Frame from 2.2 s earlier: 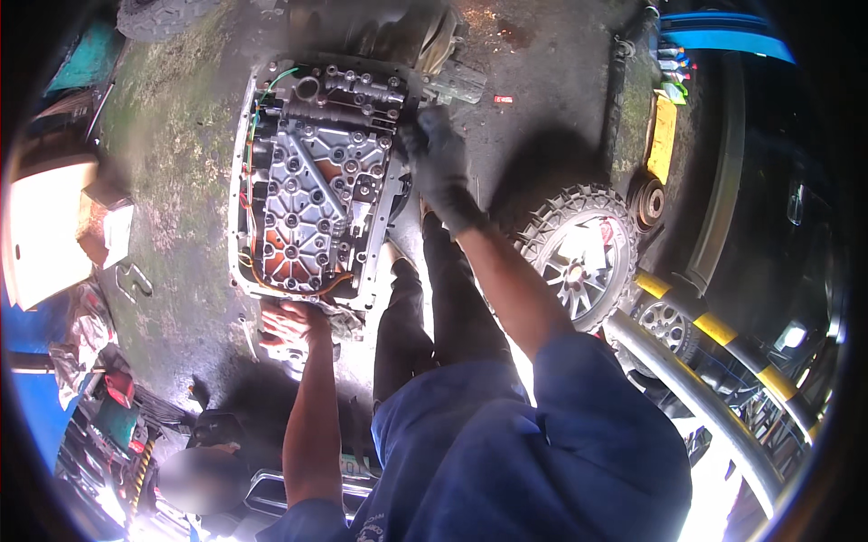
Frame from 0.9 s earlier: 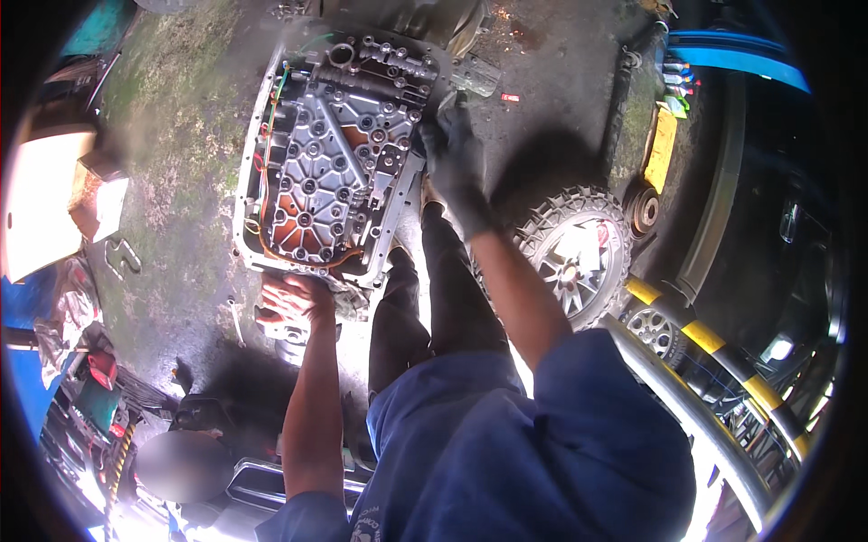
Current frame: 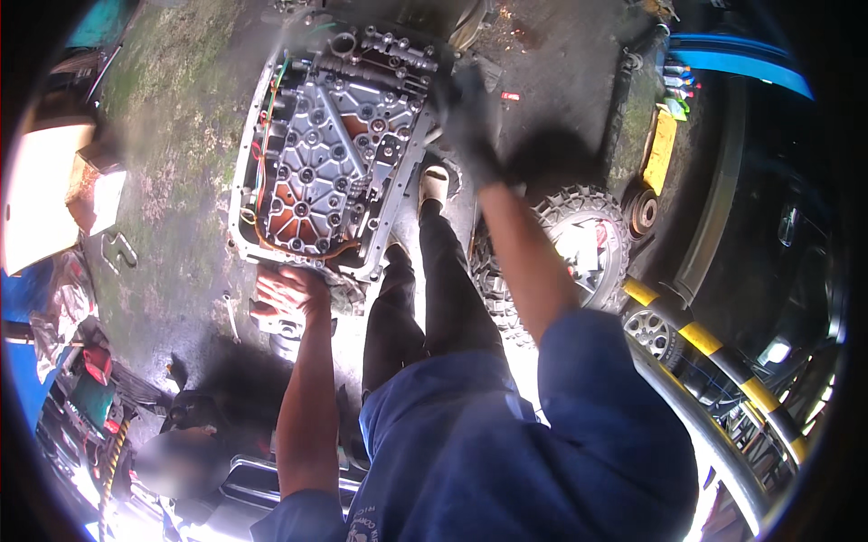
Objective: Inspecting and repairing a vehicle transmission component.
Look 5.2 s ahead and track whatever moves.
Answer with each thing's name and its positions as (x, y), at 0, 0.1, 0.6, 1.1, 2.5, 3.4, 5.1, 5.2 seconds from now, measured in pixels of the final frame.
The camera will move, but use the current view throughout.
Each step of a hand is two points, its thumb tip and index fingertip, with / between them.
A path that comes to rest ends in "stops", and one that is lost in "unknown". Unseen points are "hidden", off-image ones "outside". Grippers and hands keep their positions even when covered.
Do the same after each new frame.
dark abrasive pad: (441, 84) (425, 127) (456, 66) (417, 173) hidden hidden (399, 181) (380, 186)
right hand: (440, 73)/(452, 76) (418, 92)/(437, 99) (444, 68)/(456, 77) (417, 149)/(425, 144) (443, 117)/(439, 96) (420, 153)/(424, 127) (397, 171)/(400, 153) (385, 188)/(388, 169)

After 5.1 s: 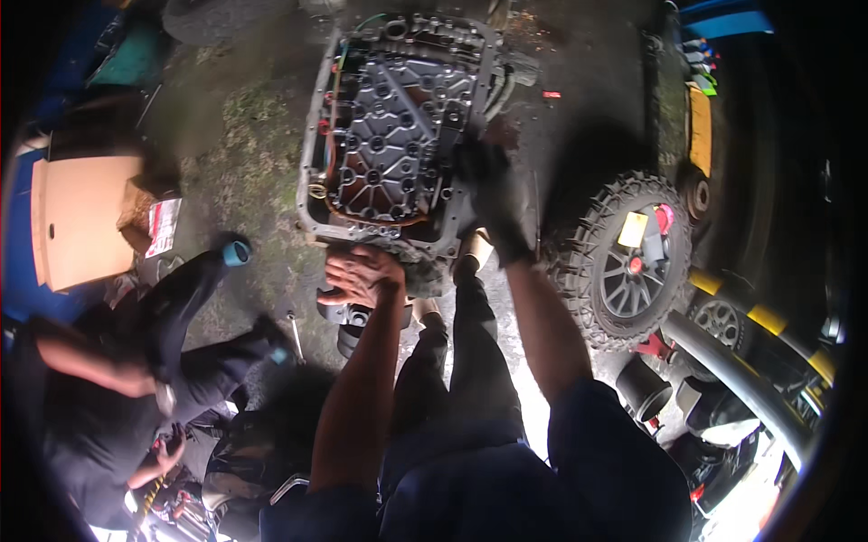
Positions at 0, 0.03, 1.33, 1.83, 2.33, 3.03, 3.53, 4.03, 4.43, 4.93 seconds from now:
dark abrasive pad: (461, 160) (443, 165) (458, 138) (476, 144) (488, 103) (481, 101) (474, 121) (486, 120) (472, 133) (478, 122)
right hand: (458, 148)/(458, 134) (449, 165)/(449, 149) (455, 127)/(467, 137) (484, 136)/(483, 131) (478, 106)/(481, 96) (475, 100)/(482, 109) (462, 119)/(479, 113) (481, 114)/(481, 117) (475, 118)/(483, 123) (478, 106)/(486, 118)

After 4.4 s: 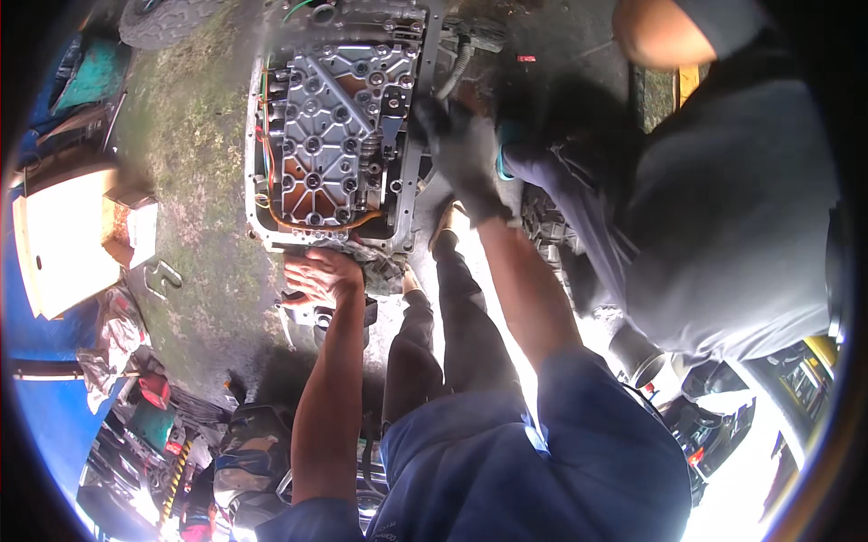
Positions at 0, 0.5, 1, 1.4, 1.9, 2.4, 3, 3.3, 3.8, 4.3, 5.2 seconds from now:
dark abrasive pad: (426, 117) (430, 104) (397, 209) (403, 214) (429, 128) (419, 201) (422, 158) hidden hidden hidden (419, 229)
crumpled gray rag: (380, 272) (384, 264) (379, 263) (378, 261) (393, 248) (391, 256) (390, 249) (393, 223) (346, 257) (346, 243) (177, 304)
left hand: (307, 246)/(291, 256) (314, 242)/(289, 255) (308, 244)/(297, 257) (307, 243)/(292, 254) (324, 232)/(312, 245) (323, 236)/(303, 248) (325, 235)/(308, 245) (332, 226)/(312, 236) (375, 285)/(321, 268) (369, 254)/(343, 231) (176, 306)/(179, 300)
right hand: (426, 100)/(439, 104) (427, 89)/(440, 99) (396, 205)/(406, 194) (397, 199)/(413, 196) (428, 111)/(442, 122) (413, 179)/(426, 172) (412, 153)/(436, 158) (468, 216)/(467, 204) (473, 242)/(470, 236) (459, 276)/(462, 274) (418, 222)/(430, 219)

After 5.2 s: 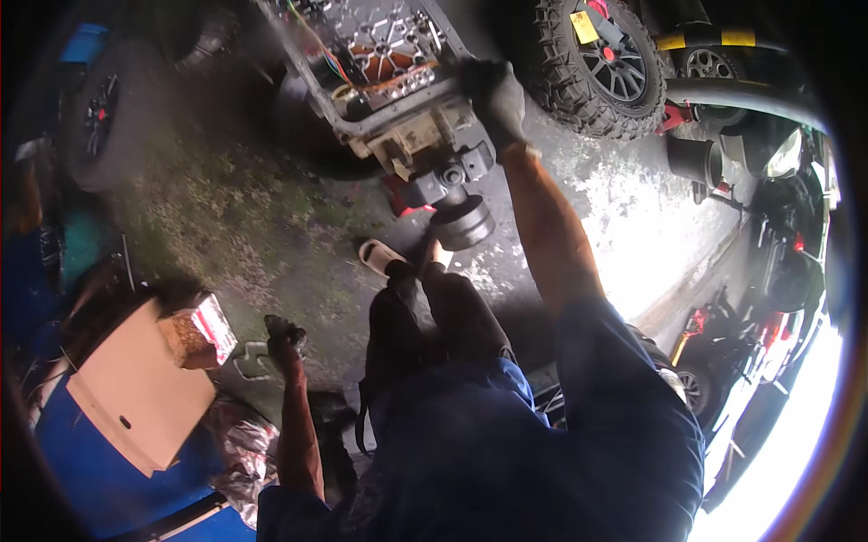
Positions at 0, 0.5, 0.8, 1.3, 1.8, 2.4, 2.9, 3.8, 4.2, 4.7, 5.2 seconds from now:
dark abrasive pad: (468, 79) (471, 87) (478, 97) (455, 93) (441, 99) (460, 108) (482, 76) (475, 83) (476, 86) (501, 125) (467, 148)
crumpled gray rag: (283, 333) (277, 168) (223, 185) (187, 169) (180, 181) outside outside stops
left hand: (283, 335)/(284, 330) (278, 183)/(276, 176) (224, 191)/(224, 188) (181, 176)/(184, 173) (187, 182)/(189, 181) outside outside outside stops
right hand: (465, 69)/(470, 70) (472, 71)/(498, 80) (480, 90)/(489, 95) (449, 78)/(464, 89) (471, 94)/(475, 104) (468, 86)/(471, 100) (468, 68)/(483, 88) (475, 74)/(489, 97) (482, 82)/(491, 100) (504, 113)/(521, 124) (479, 164)/(475, 150)

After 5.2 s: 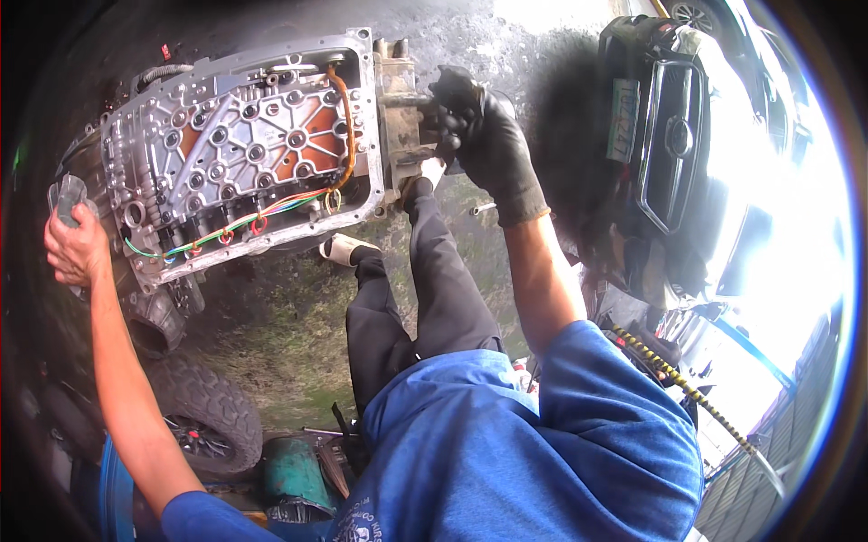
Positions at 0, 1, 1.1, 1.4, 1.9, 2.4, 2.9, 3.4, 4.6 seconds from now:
dark abrasive pad: (453, 92) (385, 117) (393, 119) (397, 114) (394, 119) (425, 102) (385, 98) (385, 105) (381, 55)
right hand: (481, 92)/(458, 85) (395, 120)/(390, 112) (396, 115)/(392, 114) (400, 103)/(398, 99) (406, 107)/(398, 102) (419, 108)/(409, 103) (381, 89)/(384, 80) (387, 87)/(394, 71) (379, 63)/(399, 72)

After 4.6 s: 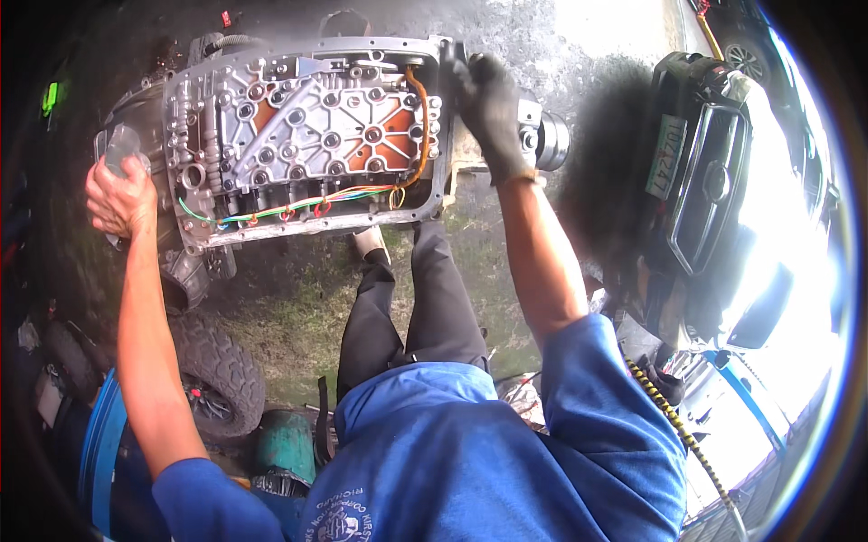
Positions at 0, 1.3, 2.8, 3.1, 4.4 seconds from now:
dark abrasive pad: (452, 65) (453, 80) (398, 42) (354, 53) (350, 36)
crumpled gray rag: (121, 146) (128, 155) (128, 155) (130, 158) (138, 143)
right hand: (449, 73)/(465, 84) (447, 66)/(463, 84) (389, 35)/(431, 43) (329, 41)/(381, 43) (332, 39)/(366, 24)

